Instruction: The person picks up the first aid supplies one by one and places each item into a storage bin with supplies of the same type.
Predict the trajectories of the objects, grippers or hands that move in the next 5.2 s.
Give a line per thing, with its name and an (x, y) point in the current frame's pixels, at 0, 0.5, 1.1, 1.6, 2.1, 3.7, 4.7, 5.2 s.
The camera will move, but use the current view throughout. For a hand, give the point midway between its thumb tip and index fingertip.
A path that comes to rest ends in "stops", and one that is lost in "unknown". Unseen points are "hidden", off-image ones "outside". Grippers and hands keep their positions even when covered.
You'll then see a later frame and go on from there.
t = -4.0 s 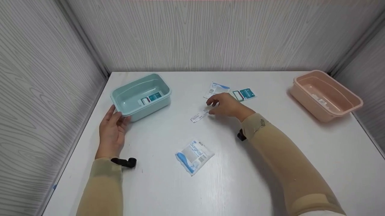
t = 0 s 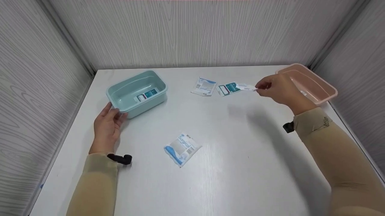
small white adhesive bandage: (247, 88) (271, 84) (299, 79) (303, 94) stops
pink plastic bin: (309, 86) (309, 86) (309, 86) (309, 86) (309, 86) (304, 87) (290, 94) (285, 97)
left hand: (113, 102) (114, 101) (113, 102) (114, 101) (115, 101) (115, 109) (146, 116) (171, 132)
right hand: (253, 88) (277, 85) (303, 83) (314, 85) (322, 86) (325, 92) (310, 96) (307, 100)

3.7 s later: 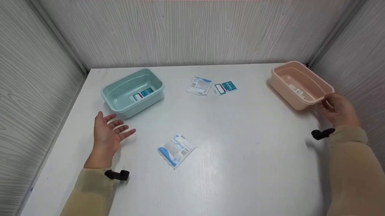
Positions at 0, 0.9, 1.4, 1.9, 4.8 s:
pink plastic bin: (301, 86) (286, 93) (281, 96) stops
white and blue surgical packet: (176, 151) (176, 151) (176, 151) (176, 151) (142, 102)
left hand: (106, 110) (137, 116) (164, 133) (171, 148) (134, 103)
right hand: (323, 90) (307, 94) (304, 99) (302, 100) unknown

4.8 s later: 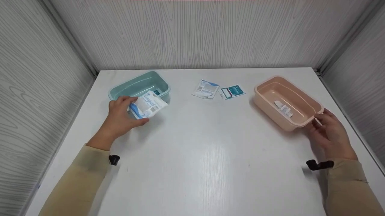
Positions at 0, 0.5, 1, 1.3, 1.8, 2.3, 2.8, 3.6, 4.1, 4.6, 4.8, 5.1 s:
white and blue surgical packet: (147, 106) (133, 87) (138, 100) stops
left hand: (140, 105) (126, 88) (127, 89) (130, 87) (154, 92) (186, 97) (197, 94) (202, 86) stops

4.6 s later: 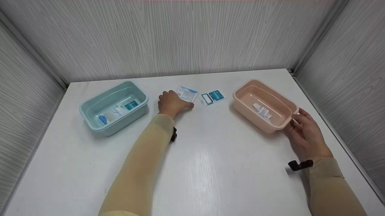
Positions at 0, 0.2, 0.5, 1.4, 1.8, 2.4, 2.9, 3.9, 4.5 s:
white and blue surgical packet: (187, 94) (185, 93) (186, 96) (185, 99) (177, 98) (134, 95) (113, 96) (119, 110) (119, 110)
left hand: (181, 98) (179, 96) (180, 95) (178, 99) (168, 99) (127, 96) (103, 95) (98, 98) unknown

